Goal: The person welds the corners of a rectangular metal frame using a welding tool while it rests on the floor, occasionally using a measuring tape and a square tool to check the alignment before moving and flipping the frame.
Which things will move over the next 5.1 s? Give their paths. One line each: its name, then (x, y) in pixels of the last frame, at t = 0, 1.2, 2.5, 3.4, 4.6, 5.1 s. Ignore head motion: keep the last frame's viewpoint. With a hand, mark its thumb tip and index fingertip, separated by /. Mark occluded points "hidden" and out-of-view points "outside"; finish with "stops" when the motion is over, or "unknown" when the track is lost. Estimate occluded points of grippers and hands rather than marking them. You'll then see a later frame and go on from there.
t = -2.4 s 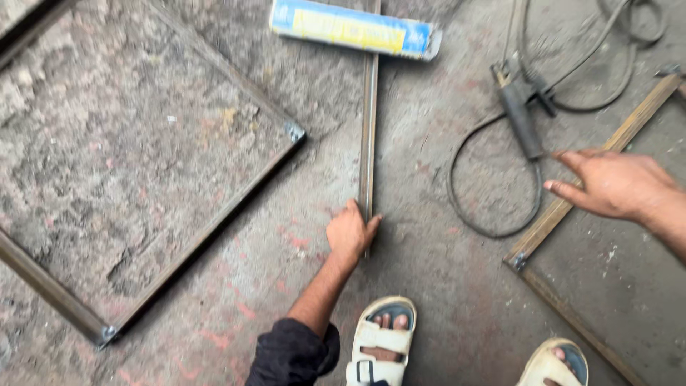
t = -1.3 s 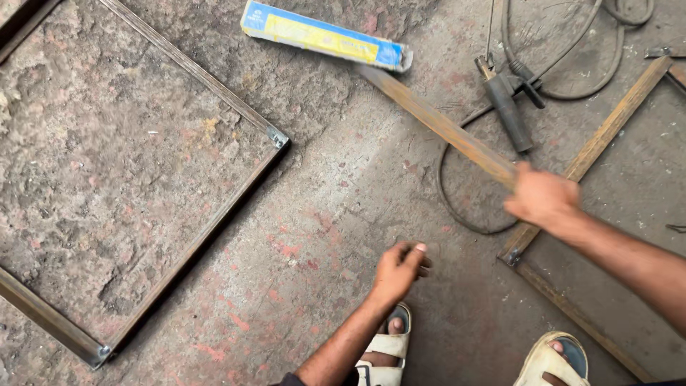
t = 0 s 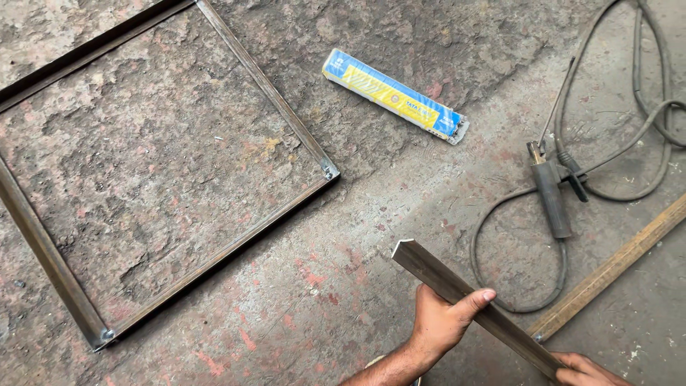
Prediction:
long rusty angle iron bar: (488, 316) (607, 147) (449, 184) stops
square welded metal frame: (643, 311) (643, 311) (643, 311) (643, 311) outside outside
welding electrode holder with cable: (550, 193) (561, 166) (536, 193) stops
left hand: (488, 293)/(476, 303) (554, 50)/(538, 77) (529, 113)/(513, 92) outside outside unknown
right hand: (555, 384)/(540, 366) (535, 189)/(550, 183) outside outside outside outside

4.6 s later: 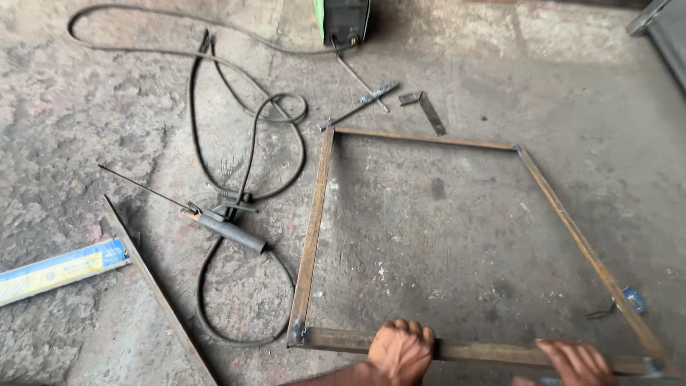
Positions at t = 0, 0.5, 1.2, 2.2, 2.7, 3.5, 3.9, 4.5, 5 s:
square welded metal frame: (456, 236) (505, 188) (487, 192) (451, 195) (425, 206) (431, 207) (426, 212) (430, 211) (425, 214)
left hand: (420, 356)/(417, 341) (528, 145)/(503, 139) (453, 275)/(442, 239) (397, 287)/(392, 276) (401, 288)/(394, 279) (378, 323)/(370, 303) (371, 323)/(367, 319) (374, 328)/(368, 324) (376, 332)/(372, 326)
right hand: (538, 359)/(541, 337) (639, 248)/outside (621, 82)/(646, 80) (479, 123)/(506, 104) (444, 154)/(453, 128) (467, 347)/(475, 319) (480, 339)/(486, 332) (483, 343)/(491, 337) (477, 343)/(487, 336)

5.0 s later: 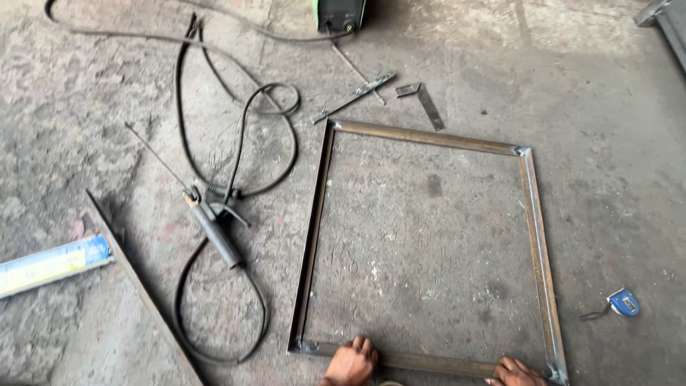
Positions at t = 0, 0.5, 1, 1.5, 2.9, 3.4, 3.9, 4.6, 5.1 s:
long rusty angle iron bar: (148, 297) (148, 297) (148, 297) (148, 297) (99, 260) (111, 319) (88, 355) (97, 308) (84, 243)
square welded metal frame: (423, 247) (410, 265) stops
left hand: (372, 364)/(367, 357) (370, 343)/(357, 326) (115, 236)/(115, 231) (126, 314)/(114, 312) (124, 258)/(117, 269) (155, 309)/(154, 299) (158, 346)/(154, 326) (128, 298)/(133, 304) (182, 249)/(177, 255)
right hand: (479, 380)/(489, 370) (457, 363)/(466, 350) (398, 330)/(402, 305) outside outside outside (401, 348)/(400, 337) (414, 315)/(415, 306) (390, 176)/(400, 157)

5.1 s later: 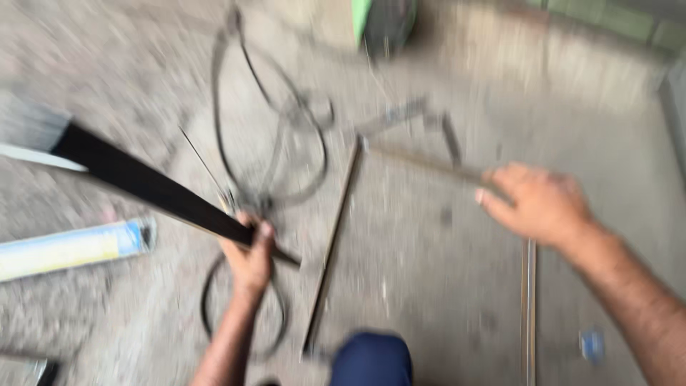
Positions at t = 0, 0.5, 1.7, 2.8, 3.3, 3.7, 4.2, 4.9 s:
long rusty angle iron bar: (182, 204) (180, 186) (264, 187) (263, 213) (242, 208) (201, 239) (179, 192) (178, 172)
welding electrode holder with cable: (236, 209) (236, 209) (236, 209) (236, 209) (236, 209) (236, 209) (237, 192) (318, 117)
metal grounding strip with cross rod: (394, 118) (394, 118) (398, 92) (409, 90) (403, 102) stops
left hand: (268, 224)/(260, 229) (231, 194)/(229, 201) (289, 187)/(262, 179) (273, 212)/(246, 199) (255, 202)/(256, 203) (253, 221)/(251, 223) (233, 191)/(232, 208) (266, 206)/(254, 218)
right hand: (486, 194)/(494, 176) (484, 147)/(489, 135) (381, 101)/(378, 93) (397, 105)/(394, 98) (329, 140)/(322, 130) (271, 198)/(279, 196) (272, 192)/(272, 192) (343, 118)/(340, 118)

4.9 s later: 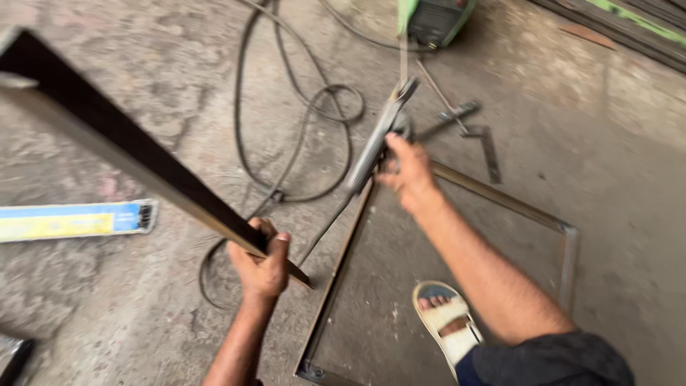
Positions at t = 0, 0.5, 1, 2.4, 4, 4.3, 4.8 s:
long rusty angle iron bar: (177, 182) (196, 159) (247, 223) (302, 171) (444, 319) (497, 368) (455, 367)
welding electrode holder with cable: (381, 139) (293, 151) (284, 154) (310, 196) outside outside (640, 304)
metal try square: (488, 148) (488, 148) (504, 144) (641, 328) hidden hidden (474, 293)
left hand: (282, 236)/(265, 249) (300, 199)/(261, 178) (279, 204)/(243, 190) (317, 217)/(284, 189) (474, 362)/(443, 298) outside/(494, 351) outside/(448, 340)
right hand: (389, 137)/(384, 136) (305, 162)/(292, 180) (482, 154)/(501, 149) (630, 344)/(656, 321) (578, 376)/(465, 293) outside/(495, 336) outside/(626, 251)

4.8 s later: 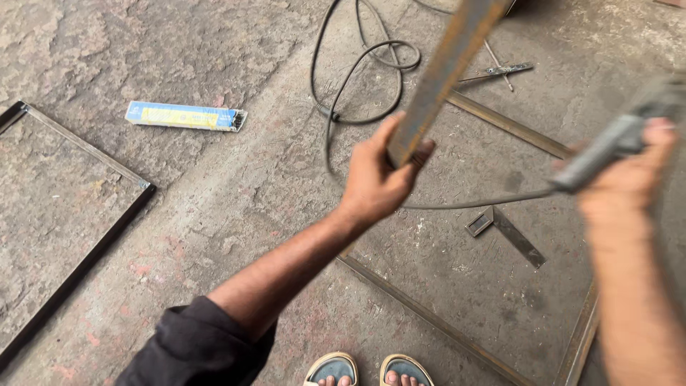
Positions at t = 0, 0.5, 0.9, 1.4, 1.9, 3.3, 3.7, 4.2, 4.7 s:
long rusty angle iron bar: (418, 123) (340, 111) (303, 119) (286, 117) (325, 122) (334, 131) (338, 135) (333, 132) (341, 135)
welding electrode holder with cable: (611, 145) (568, 183) (425, 220) (455, 222) (439, 219) stops
left hand: (433, 146)/(420, 119) (369, 120)/(355, 109) (340, 128)/(324, 143) (326, 121)/(307, 142) (342, 136)/(337, 128) (344, 137)/(341, 140) (347, 142)/(346, 141) (343, 139)/(343, 140) (351, 146)/(346, 142)
right hand: (659, 124)/(620, 121) (548, 224)/(572, 168) (416, 255)/(442, 214) (442, 247)/(472, 219) (323, 245)/(331, 236) (335, 239)/(344, 216) stops

